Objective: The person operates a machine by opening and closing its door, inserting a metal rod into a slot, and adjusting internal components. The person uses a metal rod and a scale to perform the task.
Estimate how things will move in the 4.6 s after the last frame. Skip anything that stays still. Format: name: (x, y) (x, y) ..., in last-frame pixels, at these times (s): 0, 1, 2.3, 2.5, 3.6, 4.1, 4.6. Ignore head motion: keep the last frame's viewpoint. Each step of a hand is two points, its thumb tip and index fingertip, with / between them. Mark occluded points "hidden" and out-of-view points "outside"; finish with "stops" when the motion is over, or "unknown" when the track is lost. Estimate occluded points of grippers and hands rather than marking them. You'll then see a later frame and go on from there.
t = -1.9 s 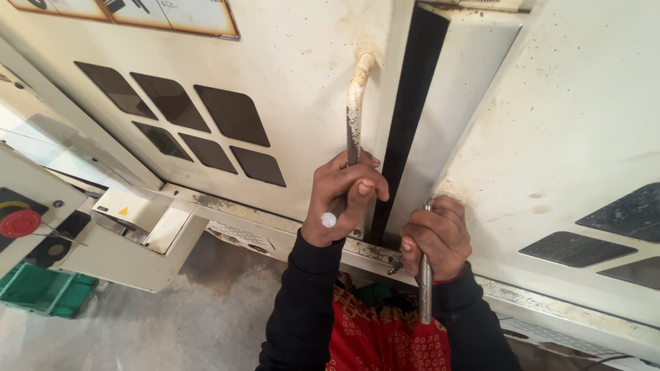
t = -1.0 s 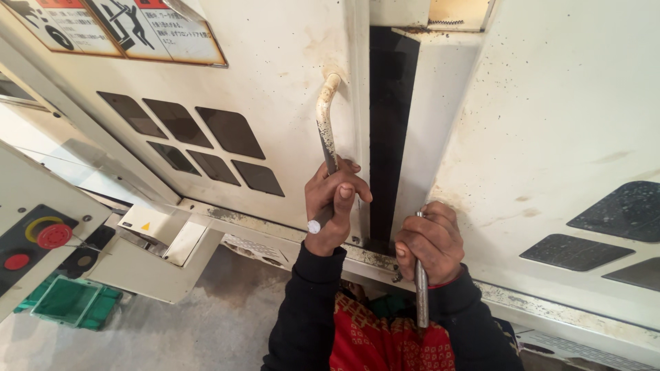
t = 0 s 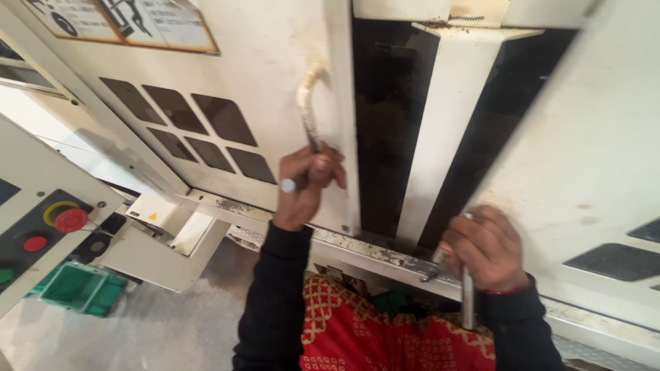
cream sliding machine door with worn painted handle: (242, 118) (62, 84) (152, 100) stops
steel rod: (293, 184) (117, 133) (297, 152) (273, 165) (265, 165) stops
steel rod: (468, 283) hidden (332, 190) (347, 163) hidden hidden hidden
left hand: (323, 157)/(337, 172) (119, 114)/(138, 116) (291, 156)/(297, 143) (273, 171)/(275, 154) (265, 173)/(261, 158) stops

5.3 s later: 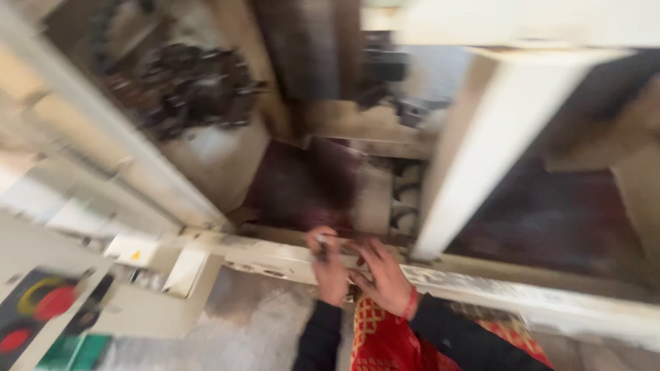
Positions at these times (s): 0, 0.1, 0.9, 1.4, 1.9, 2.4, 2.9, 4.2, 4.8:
steel rod: (323, 248) (402, 269) outside (657, 293) outside outside outside hidden outside
machined steel rod: hidden hidden outside (547, 199) (524, 257) (536, 271) (521, 263) (512, 260) (518, 260)
machined steel rod: hidden hidden outside (548, 198) (522, 257) (535, 273) (522, 266) stops
left hand: (333, 237)/(332, 234) (421, 265)/(406, 251) outside (544, 167)/(553, 170) (529, 240)/(537, 234) (525, 273)/(533, 261) (512, 273)/(519, 256) (511, 266)/(512, 256) (514, 265)/(512, 255)
right hand: (360, 270)/(355, 242) (419, 289)/(416, 261) outside (656, 285)/(659, 284) outside (636, 229)/(622, 181) (653, 125)/(624, 107) outside (571, 138)/(582, 123)

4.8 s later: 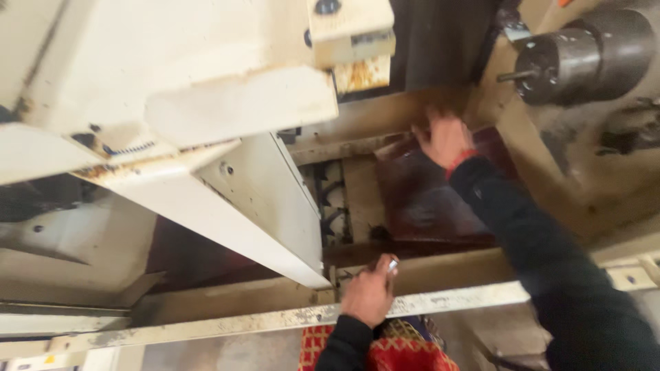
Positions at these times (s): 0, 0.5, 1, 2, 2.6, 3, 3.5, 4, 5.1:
cream sliding machine door with worn painted handle: outside outside outside outside outside outside outside outside (134, 333)
cream sliding machine door with shiny handle: hidden hidden hidden (452, 241) (368, 243) (376, 214) (393, 211) (396, 227) (413, 201)
machined steel rod: (392, 268) (390, 266) (388, 265) (285, 327) outside outside outside (101, 341) (263, 314)
machined steel rod: (395, 269) (393, 266) (391, 267) (288, 327) outside outside outside (103, 344) (274, 307)
left hand: (391, 272)/(390, 260) (391, 269)/(384, 253) (389, 271)/(389, 258) (293, 328)/(284, 309) outside outside outside (128, 323)/(128, 315) (295, 299)/(299, 291)
right hand: (415, 123)/(422, 105) (388, 62)/(397, 62) (646, 257)/outside (411, 270)/(415, 257) (310, 290)/(320, 271) (310, 276)/(320, 261) (310, 286)/(319, 264) (308, 298)/(314, 277) (313, 298)/(325, 269)

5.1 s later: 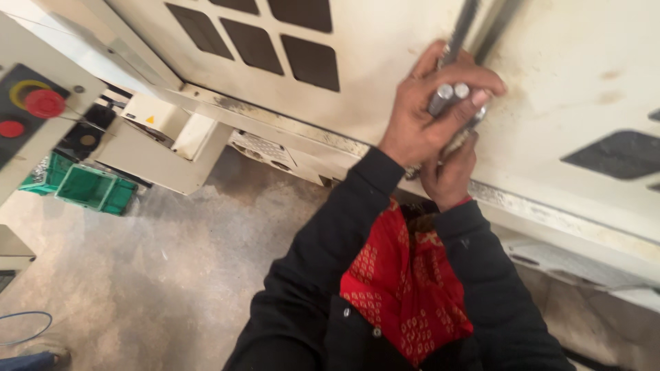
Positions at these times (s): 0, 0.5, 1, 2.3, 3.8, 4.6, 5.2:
cream sliding machine door with worn painted handle: (330, 57) (326, 42) outside (312, 34) hidden hidden hidden
cream sliding machine door with shiny handle: (588, 103) (557, 97) (541, 107) (587, 124) stops
machined steel rod: (439, 100) (446, 104) (455, 110) (459, 265) (485, 331) stops
machined steel rod: (458, 95) (463, 98) (467, 103) (465, 267) outside outside outside
left hand: (484, 95)/(494, 89) (484, 107)/(488, 95) (485, 113)/(487, 104) (484, 267)/(485, 269) (493, 329)/(509, 327) stops
right hand: (429, 147)/(459, 125) (429, 144)/(464, 121) (425, 140)/(458, 113) (427, 289)/(413, 289) outside outside outside

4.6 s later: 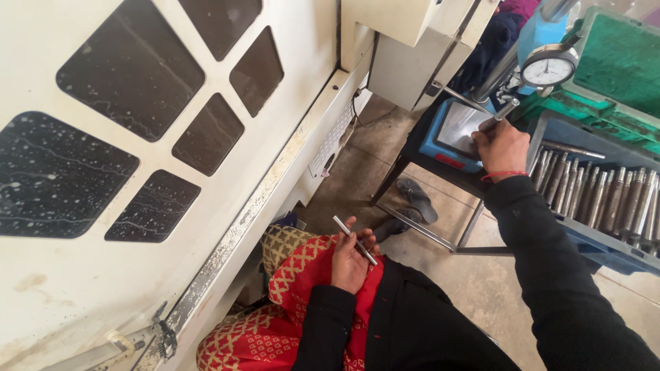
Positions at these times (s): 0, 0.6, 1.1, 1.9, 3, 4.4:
machined steel rod: (355, 240) (354, 241) (356, 241) (352, 244) (491, 129) (500, 109)
machined steel rod: (498, 116) (498, 111) (498, 112) (362, 238) (353, 247) (355, 247)
right hand: (474, 133)/(488, 132) (473, 128)/(488, 126) (473, 128)/(485, 124) (361, 250)/(359, 236) (469, 145)/(477, 144) (475, 127)/(485, 126)

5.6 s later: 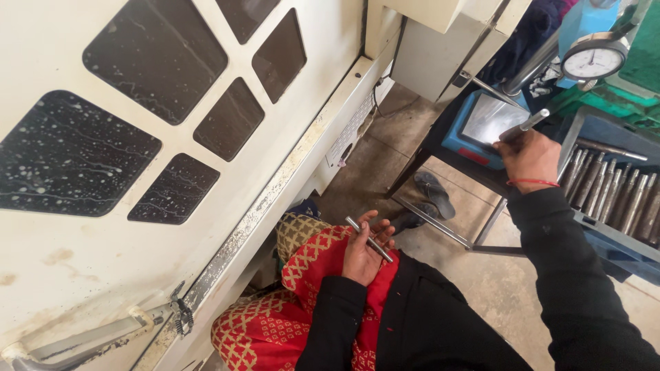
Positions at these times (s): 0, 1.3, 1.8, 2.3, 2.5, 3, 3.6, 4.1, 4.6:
machined steel rod: (524, 126) (529, 112) (523, 131) (526, 135) (521, 129) (526, 123) (535, 109) (535, 102) (534, 101)
right hand: (498, 142)/(506, 141) (499, 130)/(508, 129) (526, 151)/(526, 144) (527, 130)/(527, 130) (517, 126)/(520, 127) (498, 143)/(509, 140) (501, 128)/(516, 131) (503, 121)/(517, 122) (502, 120)/(516, 120)

